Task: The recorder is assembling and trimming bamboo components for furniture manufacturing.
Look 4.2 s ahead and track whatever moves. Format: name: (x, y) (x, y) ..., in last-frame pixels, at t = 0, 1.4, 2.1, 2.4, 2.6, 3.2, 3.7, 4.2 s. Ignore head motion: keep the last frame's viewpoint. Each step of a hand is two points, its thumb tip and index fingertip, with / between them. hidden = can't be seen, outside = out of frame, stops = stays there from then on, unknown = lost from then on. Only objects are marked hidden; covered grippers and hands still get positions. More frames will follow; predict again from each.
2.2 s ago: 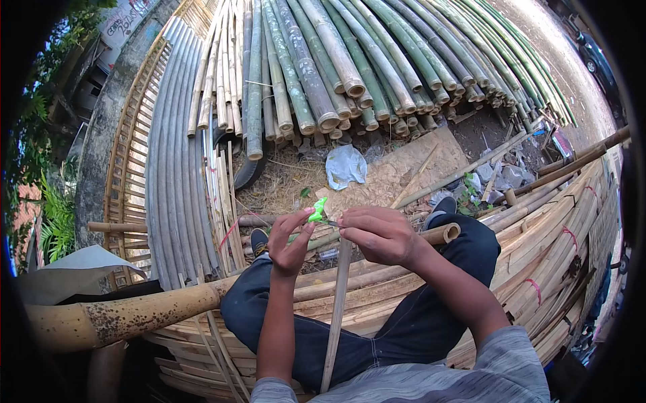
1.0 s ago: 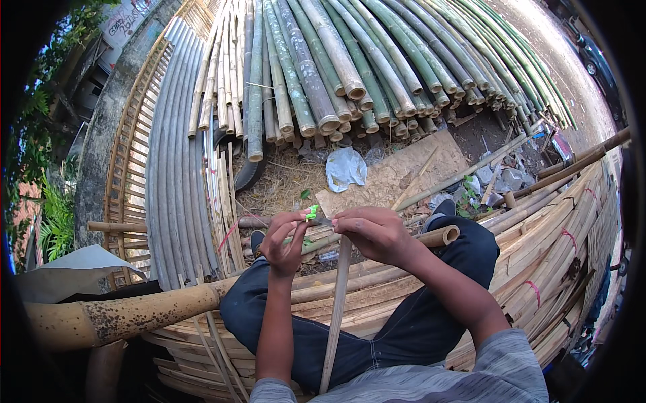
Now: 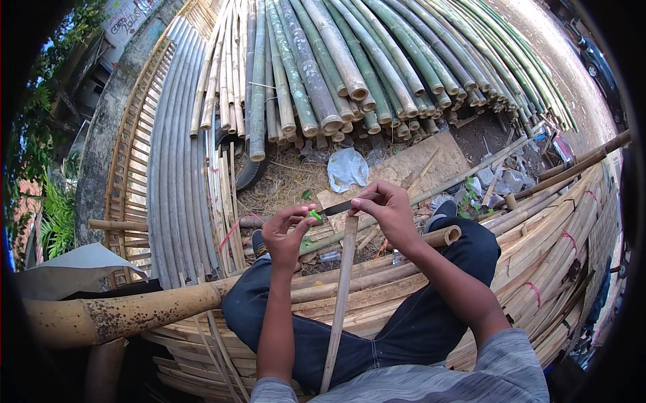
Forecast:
small green glue tube: (314, 215) (306, 227) (306, 224) (305, 225) (305, 226) (305, 220) (310, 217) (310, 217)
long flat bamboo strip: (341, 300) (341, 300) (358, 305) stops
left hand: (312, 218)/(307, 210) (318, 227)/(312, 219) (319, 226)/(316, 212) (318, 227)/(316, 214) (317, 228)/(315, 216) (317, 222)/(315, 208) (321, 217)/(320, 204) (322, 216)/(322, 210)
right hand: (355, 199)/(358, 202) (355, 204)/(358, 206) (360, 209)/(361, 204) (358, 208)/(361, 204) (354, 214)/(357, 210) (357, 206)/(360, 202) (361, 206)/(364, 202) (354, 210)/(358, 208)

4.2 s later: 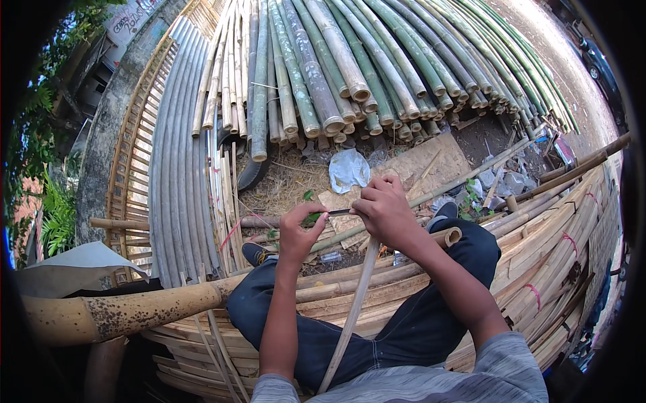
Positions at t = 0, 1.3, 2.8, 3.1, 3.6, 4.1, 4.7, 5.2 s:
small green glue tube: (312, 218) (312, 225) (326, 208) (328, 207) (324, 202) (317, 207) (315, 209) (320, 209)
short dark metal blade: (339, 212) (337, 220) (336, 186) (338, 191) (343, 175) (346, 195) (342, 199) (342, 203)
long flat bamboo strip: (356, 306) (350, 308) (375, 318) stops
left hand: (324, 216)/(324, 211) (322, 229)/(316, 220) (336, 206)/(335, 205) (338, 208)/(335, 205) (326, 203)/(329, 197) (322, 205)/(321, 201) stops
right hand: (355, 211)/(359, 209) (353, 217)/(351, 215) (347, 203)/(345, 197) (347, 204)/(350, 199) (354, 193)/(354, 188) (369, 192)/(364, 189) (372, 195)/(362, 190) (367, 204)/(361, 196)

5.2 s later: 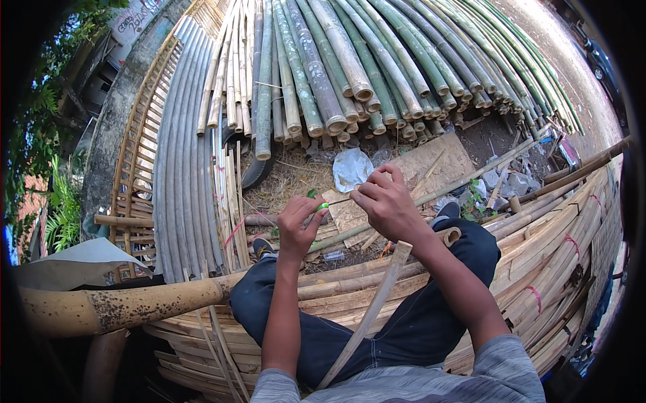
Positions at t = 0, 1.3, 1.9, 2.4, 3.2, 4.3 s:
small green glue tube: (319, 208) (320, 214) (320, 218) (257, 286) (235, 370) (264, 326)
long flat bamboo strip: (370, 314) (370, 314) (370, 314) (356, 349) (256, 361) (275, 326)
left hand: (323, 208)/(323, 200) (328, 214)/(325, 208) (331, 216)/(329, 208) (258, 286)/(257, 273) (225, 369)/(222, 360) (255, 318)/(255, 313)
right hand: (364, 203)/(358, 195) (338, 213)/(341, 208) (340, 216)/(343, 209) (416, 232)/(375, 244) (221, 276)/(225, 275) (263, 265)/(265, 262)

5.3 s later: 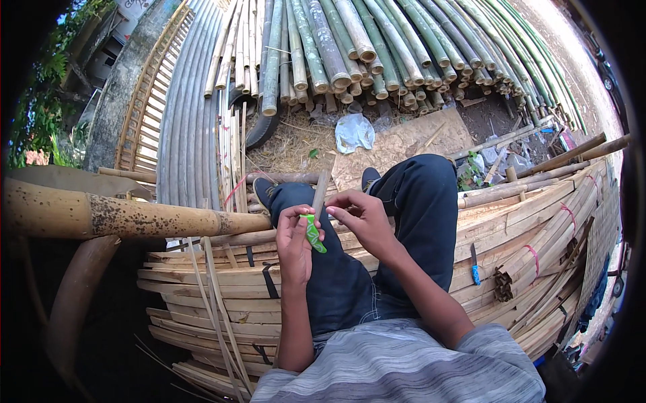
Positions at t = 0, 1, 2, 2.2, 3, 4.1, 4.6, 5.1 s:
small green glue tube: (313, 234) (248, 281) (252, 291) stops
long flat bamboo strip: (319, 196) (319, 196) (294, 239) (285, 232) (318, 154) (282, 148) (258, 160) (264, 156)
blue-handled knife: (474, 266) (474, 266) (469, 268) (489, 242) (360, 150) (286, 149) (277, 201) (280, 206)
left hand: (304, 216)/(304, 210) (254, 280)/(246, 275) (288, 290)/(299, 296) (280, 279)/(297, 284) (318, 235)/(330, 229) (310, 234)/(303, 244) (293, 229)/(286, 238) (299, 233)/(289, 241)
right hand: (333, 208)/(332, 202) (468, 250)/(477, 247) (462, 274)/(471, 274) (478, 243)/(480, 245) (316, 160)/(323, 155) (297, 154)/(308, 155) (290, 201)/(297, 197) (292, 202)/(299, 199)

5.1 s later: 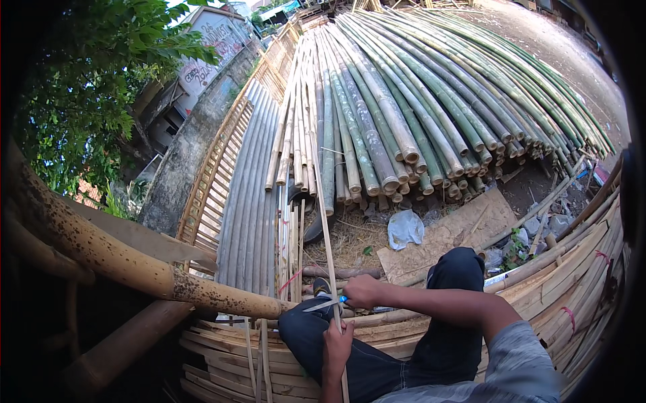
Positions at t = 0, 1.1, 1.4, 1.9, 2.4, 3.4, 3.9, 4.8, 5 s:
long flat bamboo strip: (329, 262) (329, 268) (323, 269) (327, 262) (314, 259) (327, 251) (331, 243) stops
blue-handled knife: (338, 300) (341, 245) (333, 284) (332, 287) (328, 312) (342, 291) (344, 282) (342, 279) (341, 285)
left hand: (352, 322)/(343, 328) (363, 347)/(349, 352) (353, 333)/(341, 339) (332, 321)/(337, 332) (327, 319)/(336, 324) (336, 316)/(347, 323) (346, 316)/(353, 323) stops
right hand: (348, 297)/(354, 294) (351, 248)/(358, 249) (348, 281)/(353, 275) (341, 279)/(343, 272) (342, 310)/(347, 305) (347, 293)/(355, 288) (347, 283)/(356, 278) stops

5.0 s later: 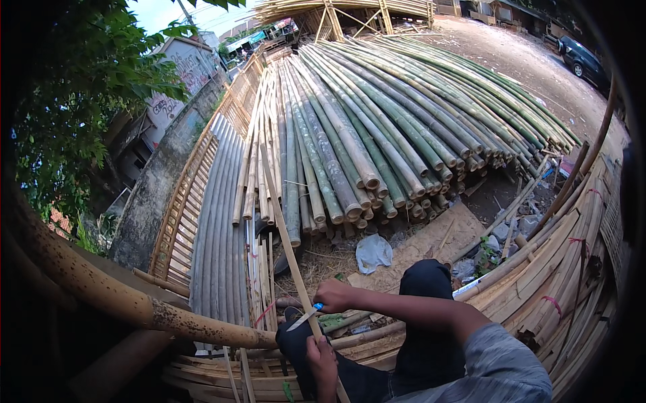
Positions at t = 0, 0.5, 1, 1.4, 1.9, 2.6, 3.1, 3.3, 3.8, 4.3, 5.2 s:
long flat bamboo strip: (296, 272) (306, 284) (350, 275) (335, 309) (341, 324) (335, 334) (337, 334) (337, 336) (336, 339) (333, 336) (326, 317)
blue-handled knife: (314, 309) (319, 292) (340, 235) (327, 250) (324, 255) (321, 264) stops
left hand: (321, 335)/(325, 342) (323, 326)/(328, 334) (348, 310)/(352, 316) (331, 319)/(343, 324) outside outside outside outside outside outside (316, 400)/(311, 394)
right hand: (318, 307)/(324, 302) (322, 295)/(329, 293) (333, 228)/(344, 247) (323, 269)/(334, 264) (318, 274)/(332, 269) (313, 284)/(328, 277) stops

